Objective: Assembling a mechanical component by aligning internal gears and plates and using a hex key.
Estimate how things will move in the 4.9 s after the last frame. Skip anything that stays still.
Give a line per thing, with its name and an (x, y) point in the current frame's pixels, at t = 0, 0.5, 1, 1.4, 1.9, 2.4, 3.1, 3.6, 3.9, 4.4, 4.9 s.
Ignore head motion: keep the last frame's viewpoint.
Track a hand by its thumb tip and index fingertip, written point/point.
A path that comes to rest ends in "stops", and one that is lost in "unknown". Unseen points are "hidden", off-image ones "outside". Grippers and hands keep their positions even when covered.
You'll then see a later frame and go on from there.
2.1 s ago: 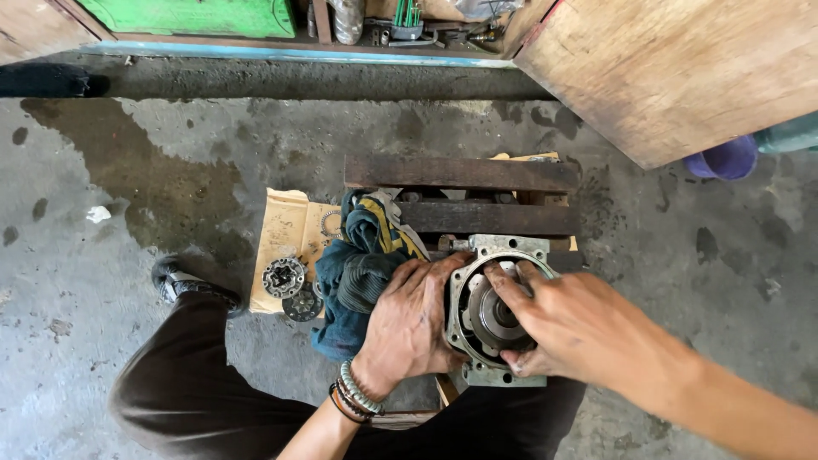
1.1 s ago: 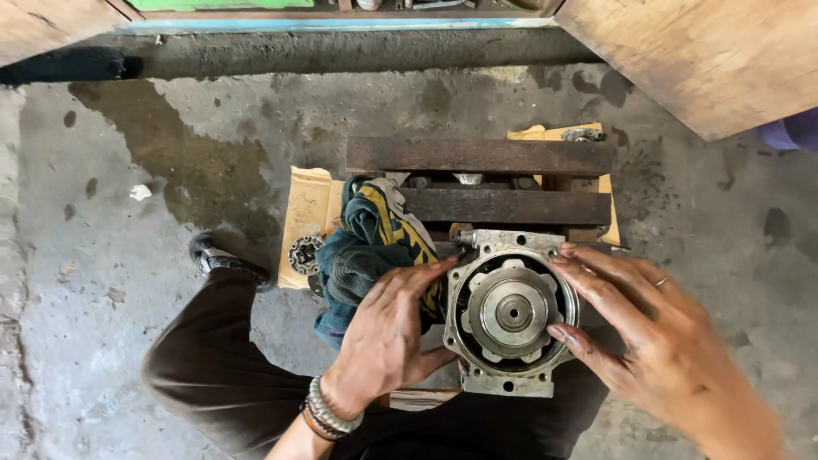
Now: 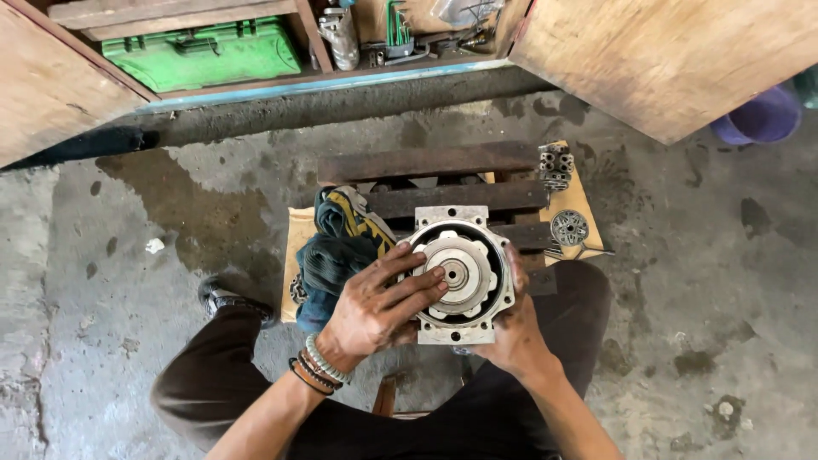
left hand: (432, 320)/(446, 285) (427, 323)/(442, 288) (427, 314)/(446, 266) (404, 315)/(451, 252) (390, 311)/(464, 250) (400, 295)/(447, 257) (409, 309)/(453, 253) (411, 327)/(404, 213) (411, 316)/(408, 218) (425, 328)/(408, 245) (422, 330)/(405, 256)
right hand: (447, 338)/(496, 269) (496, 351)/(501, 247) (467, 345)/(516, 257) (459, 348)/(493, 304) (456, 343)/(494, 296) (448, 341)/(483, 292) (462, 337)/(489, 288) (511, 319)/(509, 267) (474, 313)/(443, 243) (458, 324)/(445, 239) (465, 326)/(448, 246)

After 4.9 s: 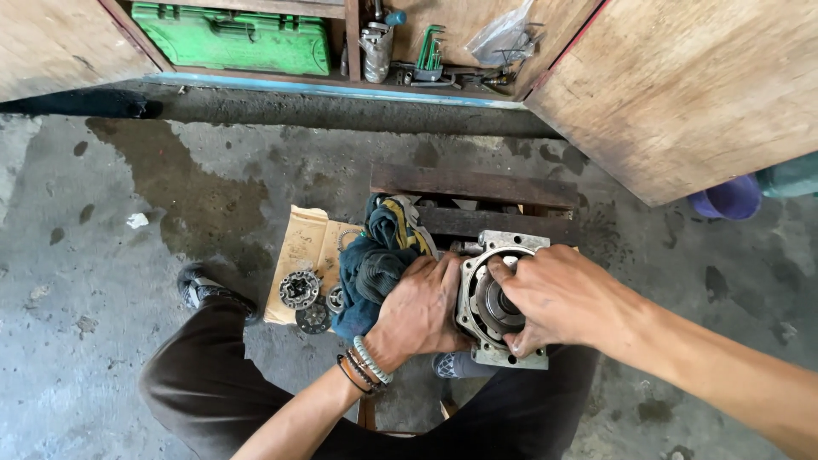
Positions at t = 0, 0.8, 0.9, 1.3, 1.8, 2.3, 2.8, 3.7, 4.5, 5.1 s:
metal compressor housing with lobed inner rotor: (501, 300) (505, 297) (506, 298) (507, 300) (515, 295) (523, 302) (524, 294) (528, 297) (521, 305) (527, 319)
left hand: (466, 344)/(457, 270) (471, 342)/(462, 265) (467, 341)/(462, 266) (476, 347)/(461, 268) (466, 346)/(458, 266) (456, 373)/(463, 348) (444, 339)/(486, 328) (479, 314)/(489, 298) (466, 290)/(500, 287) (458, 294)/(491, 282)
right hand: (512, 344)/(499, 265) (520, 340)/(501, 257) (519, 341)/(503, 256) (516, 345)/(499, 261) (545, 337)/(579, 262) (466, 352)/(590, 348) (463, 321)/(552, 292) (482, 363)/(531, 325) (469, 411)/(512, 354) (544, 420)/(590, 308)

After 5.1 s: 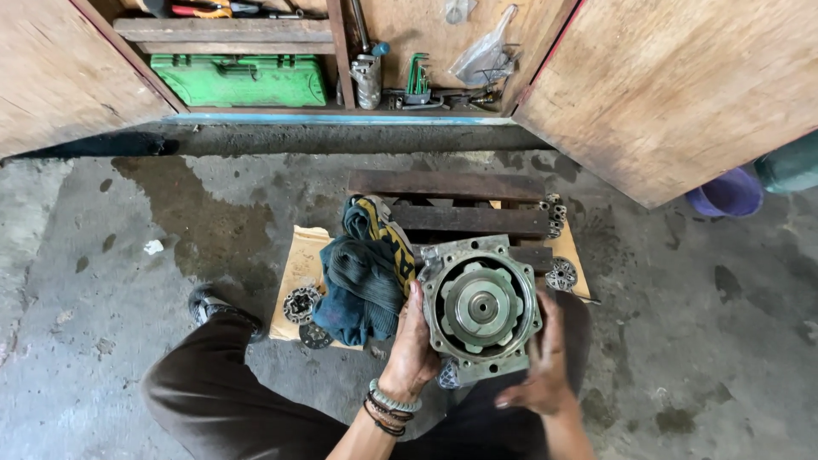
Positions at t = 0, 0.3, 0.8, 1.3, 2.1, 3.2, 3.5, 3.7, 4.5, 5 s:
metal compressor housing with lobed inner rotor: (482, 308) (475, 309) (464, 305) (468, 318) (485, 336) (472, 350) (474, 351) (473, 348) (479, 362) (467, 361)
left hand: (412, 285)/(450, 276) (407, 284)/(445, 273) (399, 289)/(442, 272) (404, 296)/(438, 281) (426, 307)/(454, 298) (426, 317)/(455, 302) (426, 317)/(455, 309) (419, 318)/(450, 305) (426, 328)/(450, 312) (416, 325)/(444, 315)
right hand: (489, 398)/(532, 290) (446, 388)/(461, 310) (436, 362)/(448, 298) (440, 405)/(477, 291) (463, 425)/(491, 308) (457, 414)/(462, 322) (449, 410)/(456, 316) (459, 362)/(457, 318) (468, 347)/(473, 289) (492, 405)/(447, 336)

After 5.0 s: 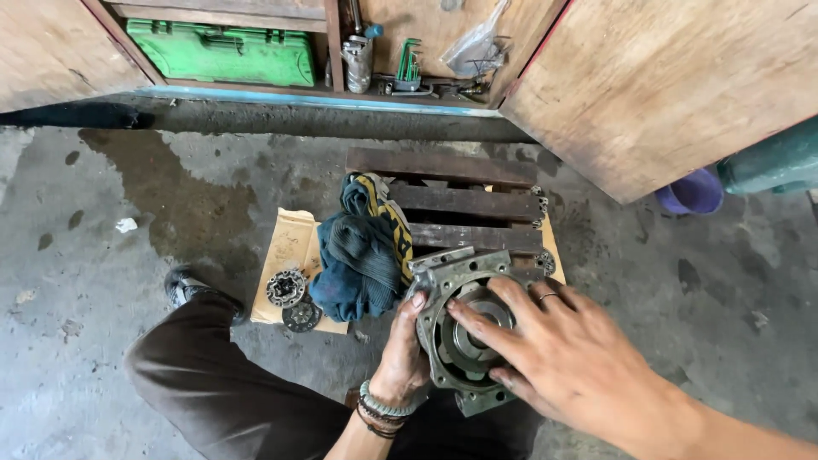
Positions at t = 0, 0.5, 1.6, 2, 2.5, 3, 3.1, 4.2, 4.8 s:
left hand: (420, 299)/(446, 291) (423, 295)/(448, 282) (416, 272)/(437, 285) (417, 265)/(446, 279) (417, 266)/(433, 272) (421, 268)/(437, 270) (421, 270)/(434, 271) (418, 270)/(433, 276) (413, 268)/(444, 281)
right hand: (499, 371)/(459, 304) (498, 367)/(466, 280) (487, 316)/(455, 307) (479, 361)/(462, 285) (489, 355)/(457, 291) (481, 350)/(461, 281) (480, 350)/(464, 281) (485, 350)/(458, 289) (486, 321)/(456, 313)

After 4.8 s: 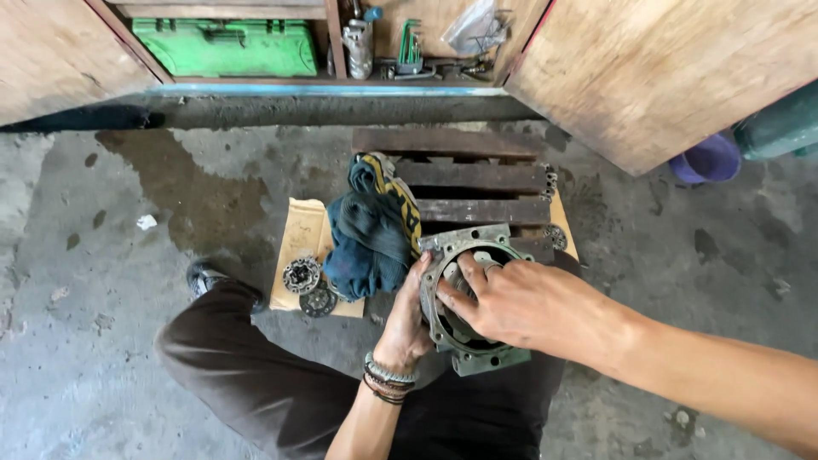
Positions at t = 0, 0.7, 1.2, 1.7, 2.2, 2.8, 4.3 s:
metal compressor housing with lobed inner rotor: (476, 299) (475, 293) (461, 282) (461, 281) (463, 281) (460, 278) (430, 281)
left hand: (415, 241)/(446, 254) (416, 262)/(439, 248) (400, 255)/(437, 240) (402, 256)/(436, 241) (408, 256)/(443, 244) (402, 254)/(429, 245) (399, 252)/(423, 240)
right hand: (486, 285)/(456, 280) (524, 307)/(447, 280) (468, 313)/(478, 228) (457, 320)/(497, 254) (462, 328)/(486, 259) (456, 320)/(470, 246) (519, 307)/(500, 223)

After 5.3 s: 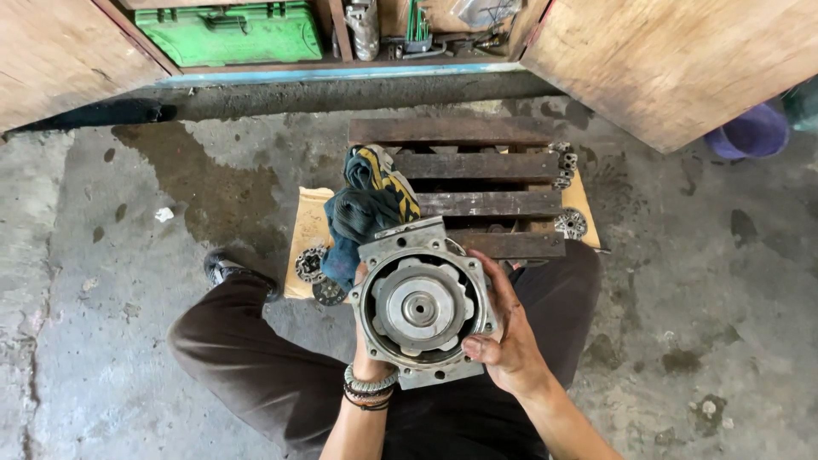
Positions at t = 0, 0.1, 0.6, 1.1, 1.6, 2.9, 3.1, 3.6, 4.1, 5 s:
metal compressor housing with lobed inner rotor: (421, 305) (426, 305) (441, 292) (453, 246) (454, 243) (464, 237) (460, 237) (464, 243) (463, 233) (465, 243)
left hand: (372, 272)/(377, 248) (365, 272)/(382, 249) (441, 314)/(401, 245) (452, 250)/(407, 215) (456, 242)/(411, 205) (465, 224)/(410, 201) (467, 221)/(410, 198) (462, 229)/(406, 196) (465, 218)/(409, 201) (461, 246)/(409, 201)
right hand: (470, 348)/(465, 254) (477, 347)/(468, 255) (492, 330)/(482, 250) (516, 281)/(497, 227) (526, 261)/(497, 225) (522, 270)/(522, 260) (521, 264)/(519, 259) (518, 273)/(508, 266) (519, 263)/(510, 254) (508, 319)/(502, 296)

